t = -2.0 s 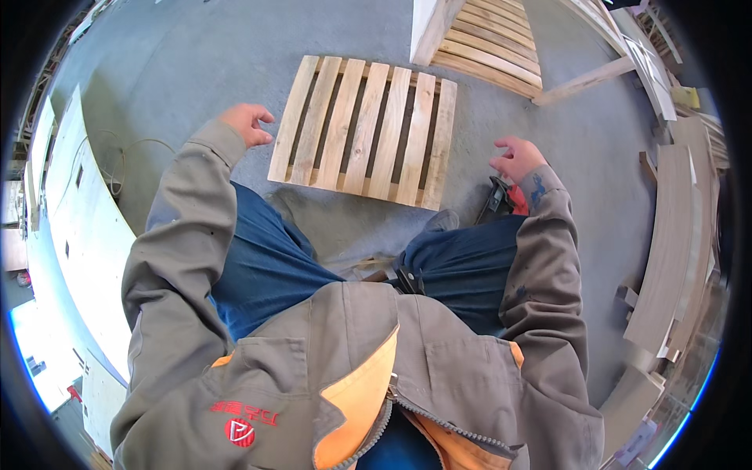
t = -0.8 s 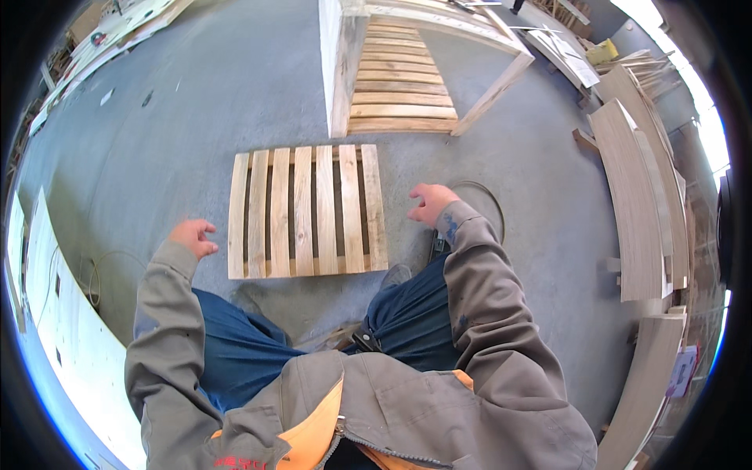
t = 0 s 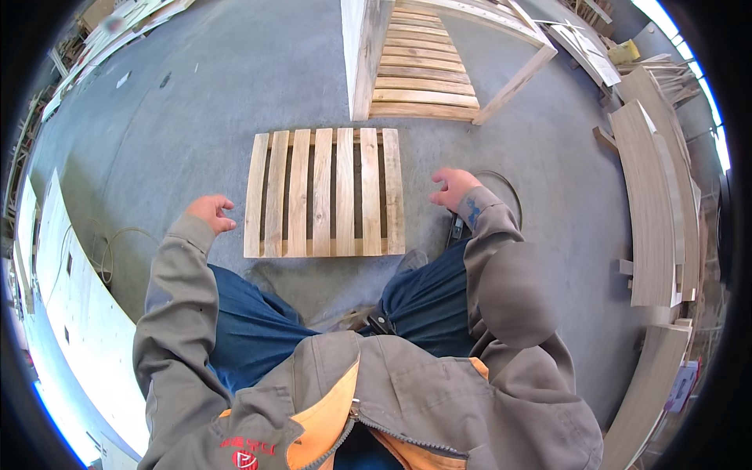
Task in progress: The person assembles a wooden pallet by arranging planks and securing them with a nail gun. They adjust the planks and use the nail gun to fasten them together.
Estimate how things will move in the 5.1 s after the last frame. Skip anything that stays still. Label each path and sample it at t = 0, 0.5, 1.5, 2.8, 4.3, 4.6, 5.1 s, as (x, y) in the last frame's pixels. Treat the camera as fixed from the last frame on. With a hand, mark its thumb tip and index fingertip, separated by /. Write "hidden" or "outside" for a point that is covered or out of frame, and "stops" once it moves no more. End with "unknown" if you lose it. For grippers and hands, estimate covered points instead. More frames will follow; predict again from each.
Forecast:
left hand: (231, 225)/(230, 207) (229, 227)/(228, 209) (235, 226)/(233, 207) (224, 218)/(227, 201) (215, 211)/(227, 195) (221, 212)/(225, 200) (225, 217)/(226, 199)

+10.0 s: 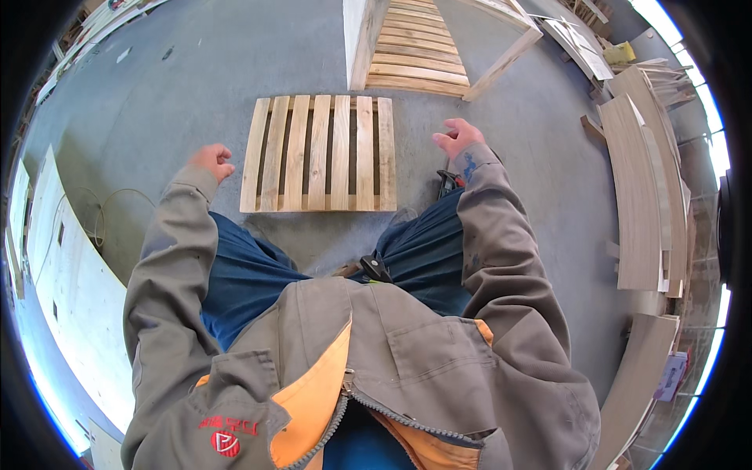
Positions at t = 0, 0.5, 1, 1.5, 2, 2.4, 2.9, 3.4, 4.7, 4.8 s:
left hand: (230, 169)/(227, 156) (244, 164)/(241, 150) (355, 213)/(353, 192) (355, 219)/(361, 194) stops
right hand: (436, 137)/(448, 124) (443, 104)/(462, 96) (390, 138)/(406, 141) (364, 151)/(380, 150) (359, 155)/(374, 156) (362, 157)/(374, 155) (361, 158)/(375, 158) (360, 159)/(376, 159) (382, 214)/(384, 219) (377, 219)/(381, 224)

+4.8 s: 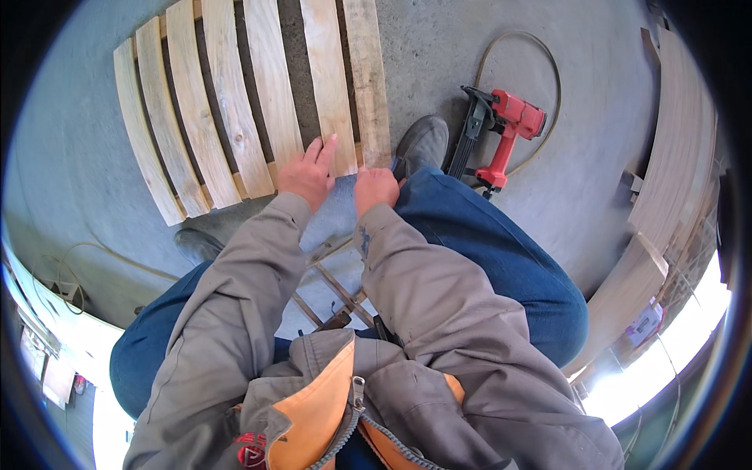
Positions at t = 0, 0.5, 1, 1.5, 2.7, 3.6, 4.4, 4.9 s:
pale pinkish wooden plank: (328, 68) (312, 35) stops
grayish grained wooden plank: (162, 121) (162, 121) (162, 121) (162, 121) (172, 106) (169, 105) (176, 123) (177, 123)
left hand: (329, 179)/(336, 138) (328, 189)/(328, 143) (307, 196)/(290, 151) (184, 178)/(162, 171) (220, 204)/(193, 195) (217, 206)/(192, 197) (217, 205)/(220, 207) (214, 208)/(216, 208)
right hand: (363, 170)/(368, 172) (323, 111)/(341, 101) (280, 98)/(307, 80) (182, 118)/(202, 88) (182, 117)/(195, 104) (184, 120)/(197, 107) (178, 116)/(193, 102) (180, 114)/(194, 98)

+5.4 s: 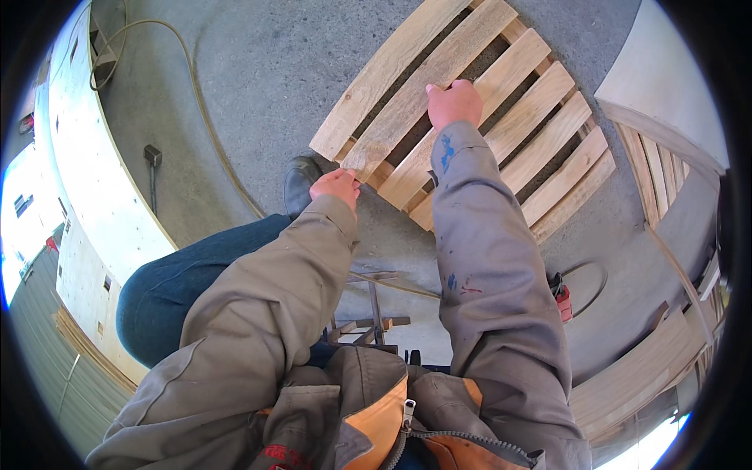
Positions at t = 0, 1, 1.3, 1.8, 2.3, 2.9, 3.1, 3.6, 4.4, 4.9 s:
grayish grained wooden plank: (421, 89) (432, 78) (428, 81) (423, 91) stops
left hand: (351, 171)/(347, 169) (348, 172)/(344, 171) (353, 172)/(350, 173) (386, 190)/(382, 191) (380, 191)/(376, 189) (377, 190)/(375, 189) stops
right hand: (432, 88)/(450, 93) (432, 92)/(451, 93) (465, 123)/(490, 121) (460, 126)/(480, 128) (454, 124)/(468, 125) stops

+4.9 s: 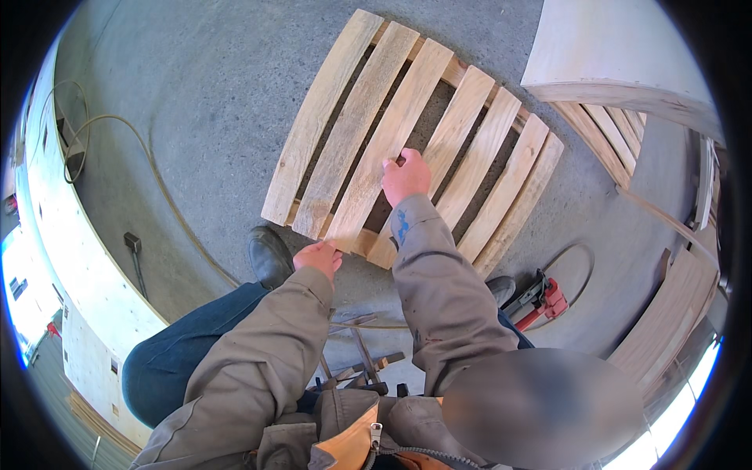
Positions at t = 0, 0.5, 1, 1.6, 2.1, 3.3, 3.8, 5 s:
light tan wooden plank: (387, 145) (385, 144) (385, 145) (382, 152) (381, 153) (372, 150) stops
pale knotted wooden plank: (431, 163) (431, 163) (431, 163) (431, 163) (431, 163) (423, 168) (416, 169) (411, 155)
left hand: (332, 243)/(330, 241) (333, 243)/(331, 242) (332, 242)/(329, 242) (334, 241)/(334, 240) (334, 241)/(331, 241) (365, 259)/(361, 257) (371, 258)/(367, 258) (361, 257)/(356, 256)
right hand: (386, 162)/(399, 156) (386, 162)/(399, 156) (386, 162)/(399, 156) (388, 158)/(402, 153) (387, 158)/(401, 152) (427, 183)/(448, 177) (425, 176)/(430, 174) (414, 175)/(416, 174)

